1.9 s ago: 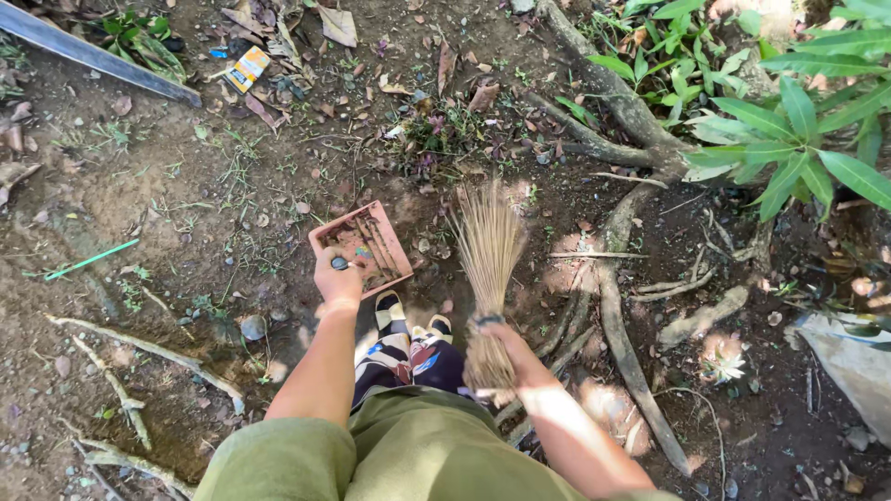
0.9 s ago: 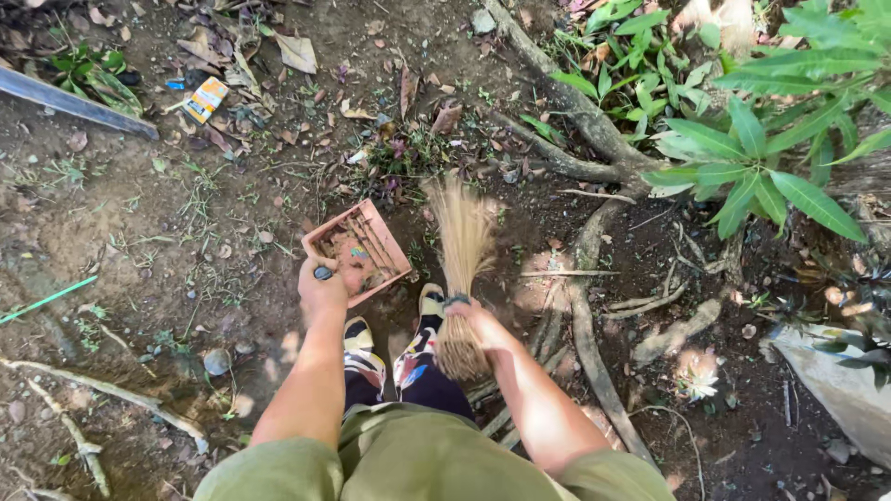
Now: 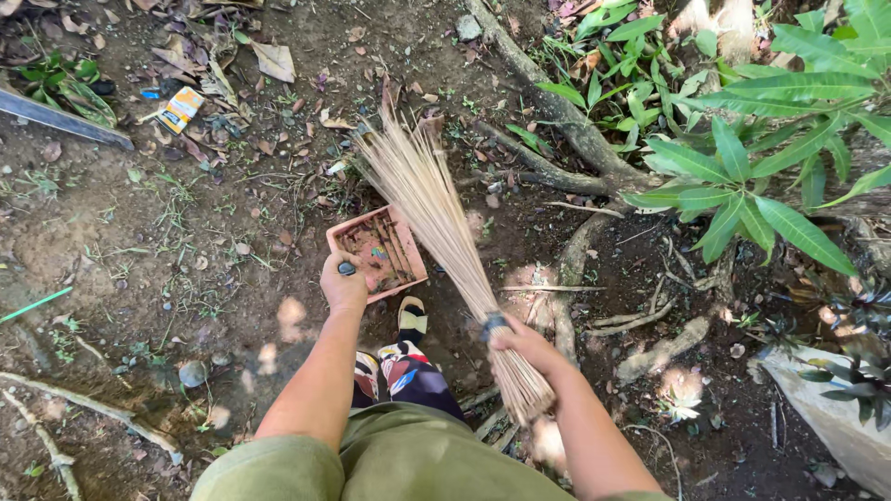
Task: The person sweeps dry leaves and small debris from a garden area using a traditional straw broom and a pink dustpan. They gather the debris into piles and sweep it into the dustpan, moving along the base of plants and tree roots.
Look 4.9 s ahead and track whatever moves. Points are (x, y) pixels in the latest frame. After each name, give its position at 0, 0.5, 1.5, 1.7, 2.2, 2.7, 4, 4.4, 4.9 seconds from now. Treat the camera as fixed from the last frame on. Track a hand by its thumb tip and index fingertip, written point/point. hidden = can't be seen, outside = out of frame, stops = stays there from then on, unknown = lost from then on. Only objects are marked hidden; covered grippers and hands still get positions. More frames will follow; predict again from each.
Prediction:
straw broom: (462, 264) (500, 251) (576, 226) (512, 204) (543, 206) (571, 190) (672, 158) (643, 110) (557, 126)
pink dustpan: (379, 253) (403, 225) (424, 156) (424, 151) (417, 137) (436, 135) (506, 102) (502, 93) (457, 63)
left hand: (355, 271)/(354, 263) (377, 247)/(375, 244) (399, 164)/(399, 154) (391, 158)/(391, 147) (385, 145)/(384, 136) (405, 140)/(406, 130) (472, 112)/(474, 104) (468, 106)/(469, 99) (443, 67)/(439, 61)
right hand: (496, 345)/(492, 318) (494, 289)/(497, 275) (552, 254)/(547, 253) (506, 245)/(515, 224) (524, 223)/(520, 232) (552, 226)/(550, 224) (662, 198)/(657, 197) (636, 136)/(628, 145) (556, 158)/(551, 157)

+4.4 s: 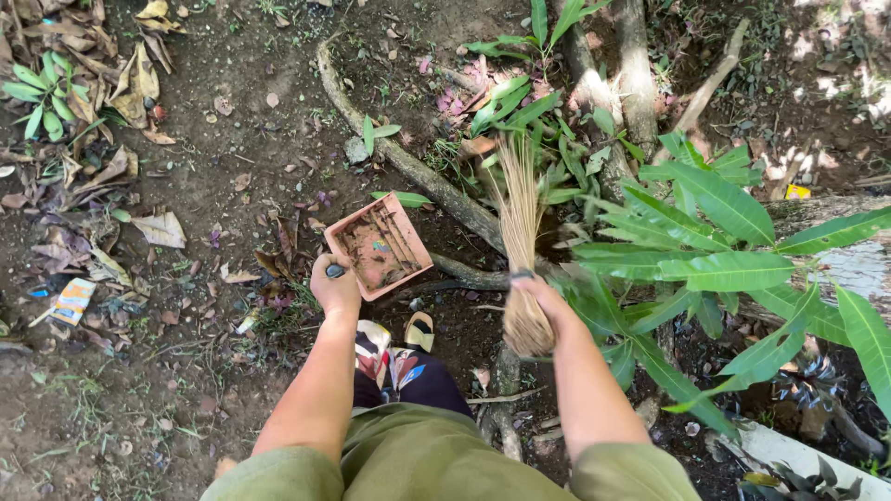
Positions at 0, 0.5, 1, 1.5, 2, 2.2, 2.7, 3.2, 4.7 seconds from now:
straw broom: (522, 248) (439, 276) (414, 284) (467, 264) (499, 262) (494, 250) (553, 248) (546, 264) (590, 271)
pink dustpan: (380, 246) (323, 233) (303, 230) (333, 210) (387, 183) (401, 164) (436, 152) (458, 158) (452, 158)
small green leaf sprig: hidden hidden (357, 169) (197, 71) (214, 90) stops
left hand: (347, 267)/(344, 265) (310, 238)/(301, 239) (278, 235)/(272, 229) (300, 224)/(300, 215) (341, 197)/(336, 185) (361, 180)/(354, 169) (399, 169)/(398, 160) (423, 169)/(424, 162) (417, 171)/(420, 159)
right hand: (515, 283)/(516, 280) (438, 318)/(441, 303) (402, 312)/(407, 316) (478, 360)/(483, 333) (490, 308)/(496, 302) (518, 352)/(524, 321) (532, 290)/(544, 276) (522, 292)/(524, 294) (587, 326)/(603, 300)

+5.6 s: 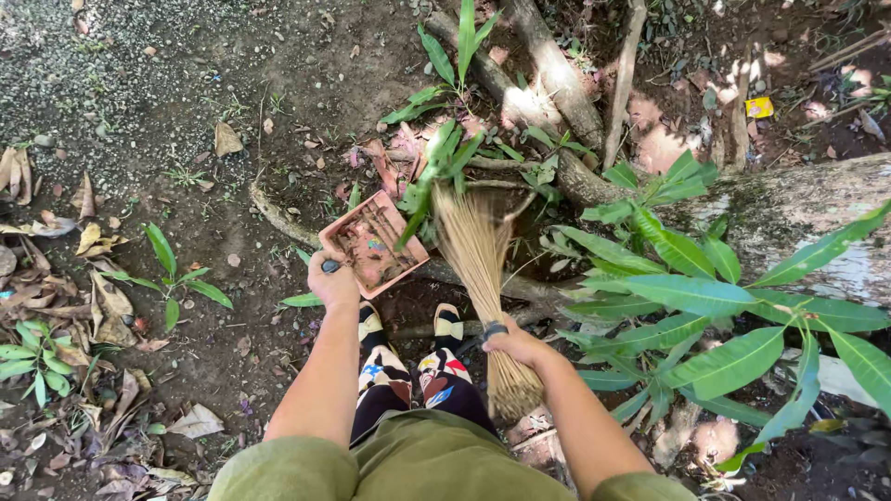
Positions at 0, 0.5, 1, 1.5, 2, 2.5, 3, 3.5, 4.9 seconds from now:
straw broom: (486, 299) (475, 305) (461, 281) (433, 261) (511, 276) (520, 280) (498, 260) (506, 234) (388, 262)
pink dustpan: (374, 245) (336, 248) (311, 252) (352, 243) (405, 222) (430, 216) (393, 221) (331, 242) (253, 275)
left hand: (342, 265)/(338, 258) (305, 272)/(300, 262) (274, 269)/(270, 264) (320, 262)/(318, 255) (393, 241)/(383, 237) (402, 240)/(402, 227) (368, 238)/(365, 233) (302, 272)/(299, 267) (224, 304)/(216, 302)
right hand: (491, 346)/(495, 315) (469, 345)/(472, 321) (490, 361)/(491, 338) (472, 350)/(468, 317) (492, 314)/(506, 301) (498, 321)/(509, 301) (489, 299)/(497, 284) (489, 268)/(492, 261) (378, 303)/(388, 295)

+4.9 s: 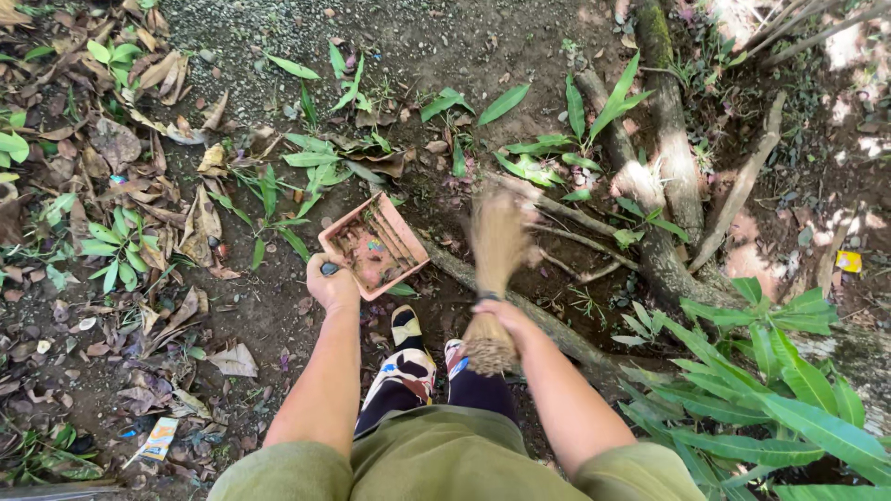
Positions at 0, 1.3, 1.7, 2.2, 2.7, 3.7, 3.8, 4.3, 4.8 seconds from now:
straw broom: (491, 278) (600, 281) (589, 254) (585, 250) (595, 246) (586, 255) (603, 264) (591, 254) (604, 240)
pink dustpan: (374, 246) (487, 223) (497, 219) (490, 220) (512, 213) (487, 188) (485, 187) (498, 194) (497, 190)
left hand: (338, 263)/(337, 259) (452, 236)/(455, 229) (463, 232)/(464, 226) (456, 227)/(456, 225) (478, 222)/(478, 221) (448, 193)/(451, 185) (446, 190)/(449, 183) (459, 200)/(462, 192) (455, 200)/(458, 190)
right hand: (472, 314)/(476, 308) (568, 299)/(576, 298) (565, 321)/(592, 294) (593, 312)/(599, 287) (598, 330)/(611, 294) (594, 304)/(583, 294) (622, 329)/(606, 313) (585, 317)/(602, 292) (602, 276)/(595, 271)

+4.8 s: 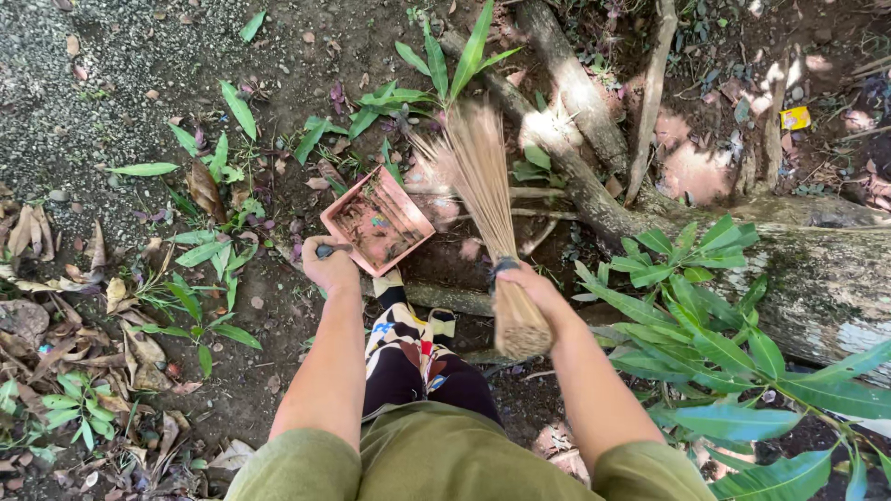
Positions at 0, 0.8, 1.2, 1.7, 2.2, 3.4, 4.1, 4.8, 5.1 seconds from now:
straw broom: (497, 234) (476, 244) (401, 203) (462, 193) (575, 194) (597, 172) (612, 134) (624, 122) (583, 74)
pink dustpan: (377, 221) (351, 215) (333, 204) (359, 168) (408, 139) (498, 112) (512, 84) (528, 39) (521, 17)
sprig of long green leaves: (451, 72) (328, 74) (341, 52) (344, 85) stops
left hand: (339, 250)/(334, 243) (315, 243)/(302, 235) (298, 212)/(285, 211) (320, 191)/(314, 184) (362, 149)/(362, 146) (450, 121)/(452, 109) (468, 89)/(465, 81) (479, 29)/(484, 20) (476, 20)/(477, 1)
right hand: (503, 278)/(503, 265) (475, 279)/(475, 280) (442, 276)/(437, 253) (454, 234)/(452, 238) (541, 213)/(546, 208) (586, 184)/(569, 196) (617, 184)/(599, 198) (626, 178)/(620, 172) (560, 93)/(562, 96)

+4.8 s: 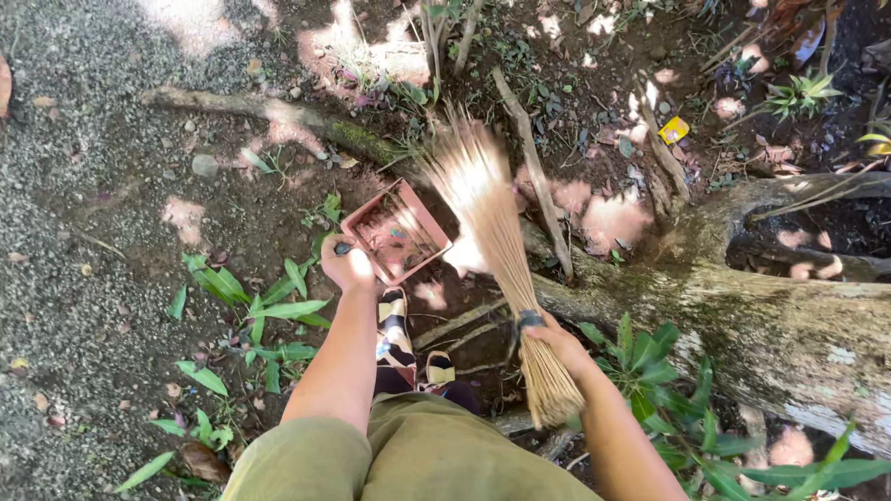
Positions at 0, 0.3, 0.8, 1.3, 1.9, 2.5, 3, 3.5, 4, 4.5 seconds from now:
straw broom: (508, 271) (456, 241) (493, 220) (440, 214) (468, 229) (571, 266) (610, 241) (608, 233) (612, 250) (638, 252)
pink dustpan: (397, 232) (382, 220) (372, 214) (364, 204) (380, 199) (485, 175) (541, 144) (563, 129) (571, 74) (594, 95)
left hand: (353, 246)/(352, 244) (346, 243)/(338, 235) (330, 229)/(322, 221) (329, 225)/(318, 212) (335, 219)/(332, 207) (406, 183)/(410, 178) (460, 152)/(462, 139) (482, 136)/(482, 118) (498, 110)/(496, 92) (531, 101)/(535, 82)
right hand: (532, 330)/(528, 310) (444, 275)/(449, 260) (474, 260)/(484, 248) (476, 290)/(480, 255) (496, 301)/(505, 267) (560, 301)/(556, 299) (596, 266)/(582, 273) (599, 248)/(573, 259) (591, 258)/(582, 264) (617, 261)/(610, 263)

